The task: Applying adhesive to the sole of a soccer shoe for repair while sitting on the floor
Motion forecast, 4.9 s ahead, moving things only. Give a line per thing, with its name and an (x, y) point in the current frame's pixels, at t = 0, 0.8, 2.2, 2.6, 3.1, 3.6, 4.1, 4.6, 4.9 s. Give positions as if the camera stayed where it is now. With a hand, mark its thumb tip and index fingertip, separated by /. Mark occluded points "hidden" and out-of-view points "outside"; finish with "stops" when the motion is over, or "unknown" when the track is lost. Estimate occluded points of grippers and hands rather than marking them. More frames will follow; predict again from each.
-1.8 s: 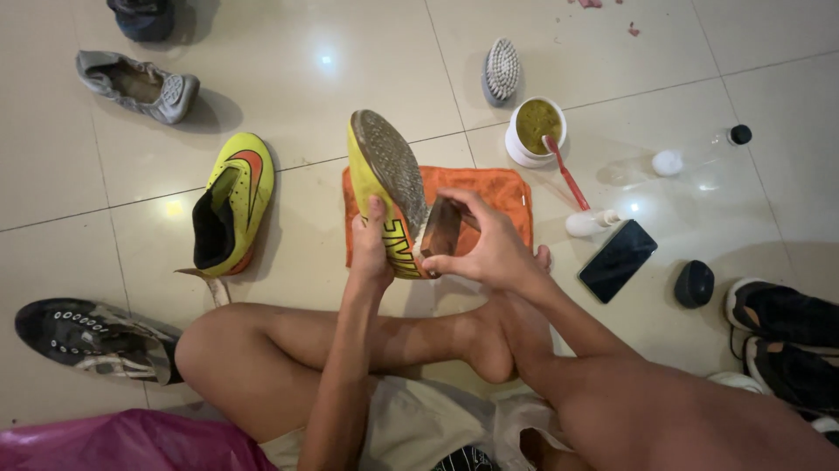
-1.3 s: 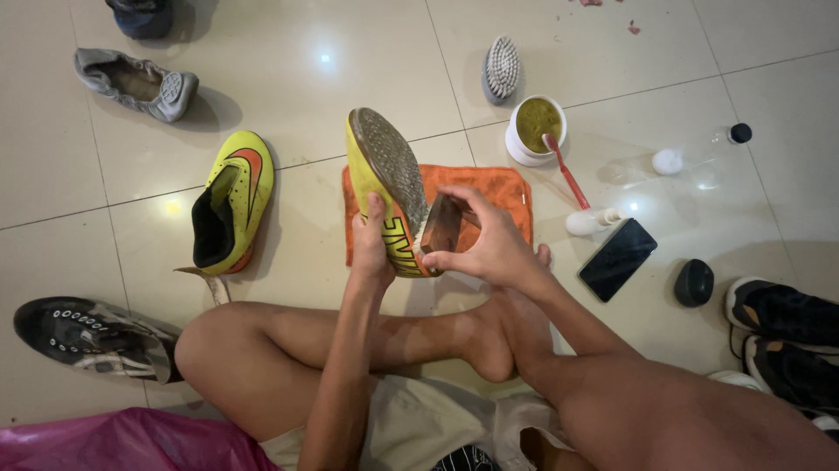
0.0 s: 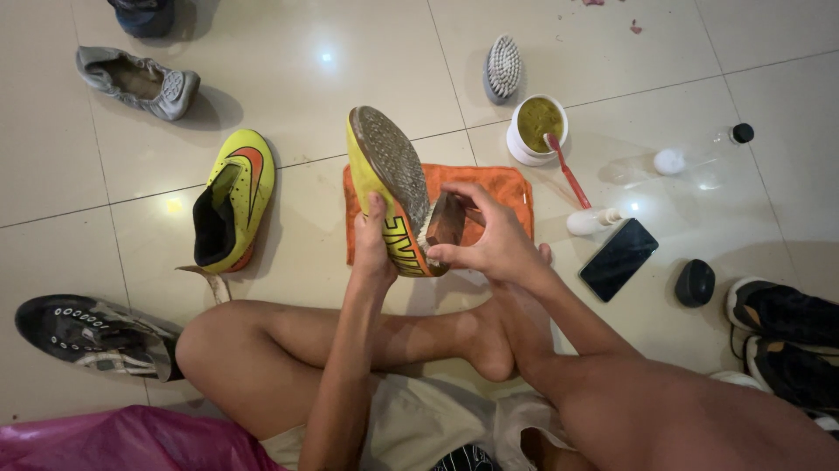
left hand: (371, 187)/(393, 196) (368, 185)/(393, 192) (348, 202)/(373, 190) (342, 208)/(377, 190) (335, 197)/(375, 184) (334, 201)/(369, 185) (346, 213)/(378, 195) (358, 200)/(383, 198) (344, 207)/(364, 200)
right hand: (427, 258)/(443, 187) (427, 256)/(441, 187) (419, 265)/(438, 188) (429, 239)/(448, 165) (431, 242)/(446, 173) (428, 246)/(444, 175) (434, 245)/(452, 171) (428, 263)/(439, 175) (409, 307)/(412, 209)

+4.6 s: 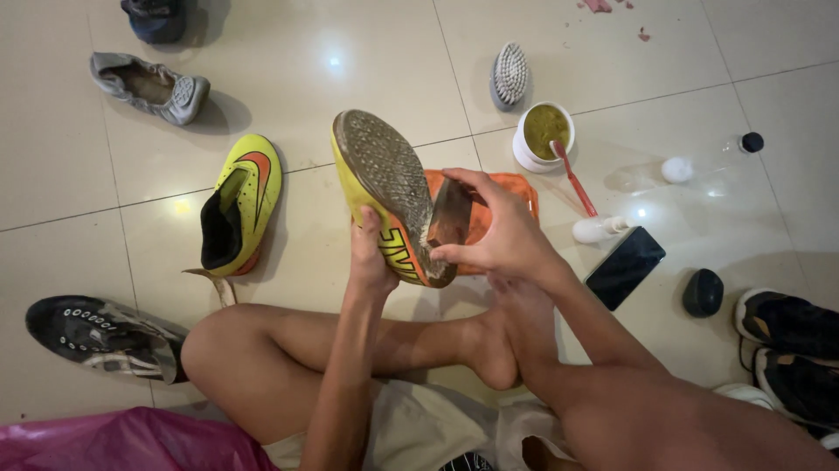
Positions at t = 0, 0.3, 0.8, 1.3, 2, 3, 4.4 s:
left hand: (362, 199)/(388, 196) (349, 206)/(370, 198) (342, 206)/(374, 198) (330, 210)/(362, 199) (334, 216)/(362, 202) (297, 218)/(324, 188) (309, 220)/(344, 195)
right hand: (433, 262)/(445, 173) (414, 306)/(417, 207) (417, 291)/(427, 193) (419, 300)/(419, 208) (431, 260)/(439, 190) (422, 260)/(436, 186) (432, 319)/(421, 240)

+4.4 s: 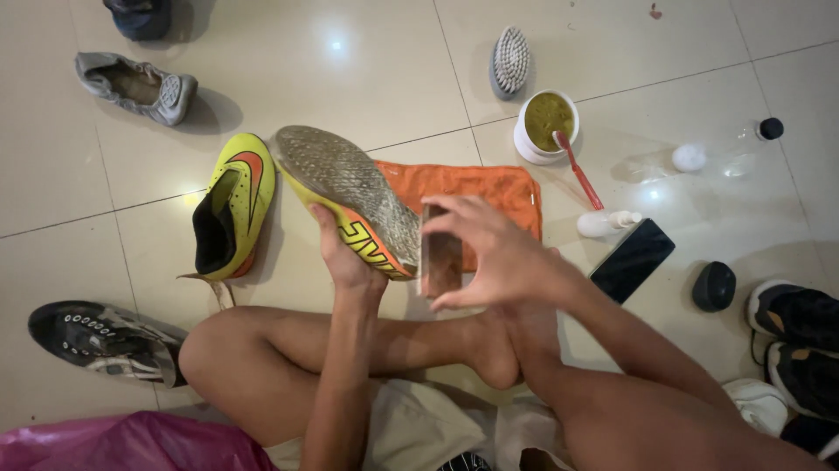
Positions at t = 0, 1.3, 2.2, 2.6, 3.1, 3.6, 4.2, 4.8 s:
left hand: (307, 211)/(342, 185) (351, 197)/(390, 183) (342, 203)/(379, 185) (354, 200)/(390, 186) (347, 198)/(378, 184) (332, 208)/(365, 206) (357, 203)/(382, 209) (337, 201)/(372, 203)
right hand: (433, 313)/(421, 231) (427, 271)/(424, 180) (427, 289)/(424, 211) (423, 264)/(428, 182) (420, 282)/(424, 203) (430, 292)/(433, 211) (414, 266)/(428, 173) (415, 279)/(424, 183)

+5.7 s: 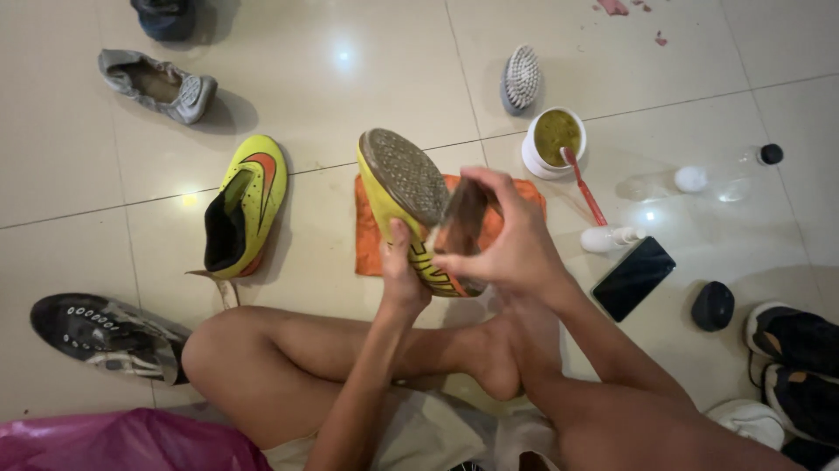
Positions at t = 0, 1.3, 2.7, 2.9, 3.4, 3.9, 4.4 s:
left hand: (392, 219)/(412, 210) (386, 228)/(406, 215) (362, 216)/(396, 198) (353, 217)/(385, 196) (412, 220)/(434, 221) (418, 222)/(435, 232) (402, 223)/(431, 209)
right hand: (434, 269)/(463, 168) (434, 259)/(461, 167) (437, 278)/(450, 178) (433, 285)/(449, 188) (438, 225)/(476, 130) (448, 252)/(481, 154) (450, 266)/(428, 182)

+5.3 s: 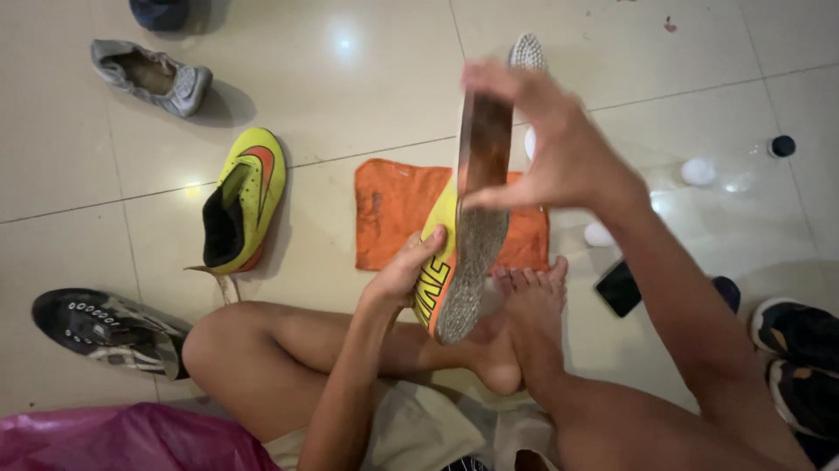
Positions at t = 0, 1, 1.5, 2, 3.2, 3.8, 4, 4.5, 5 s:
left hand: (439, 234)/(454, 257) (381, 199)/(416, 217) (360, 199)/(396, 185) (336, 191)/(373, 173) (308, 198)/(347, 174) (285, 209)/(315, 174) (292, 218)/(322, 182) (301, 221)/(331, 191) (330, 198)/(363, 182)
right hand: (473, 201)/(465, 82) (437, 316)/(427, 244) (437, 323)/(414, 249) (432, 263)/(419, 176) (423, 281)/(436, 200) (425, 232)/(468, 175) (396, 265)/(441, 195) (415, 251)/(457, 190) (481, 201)/(488, 173)

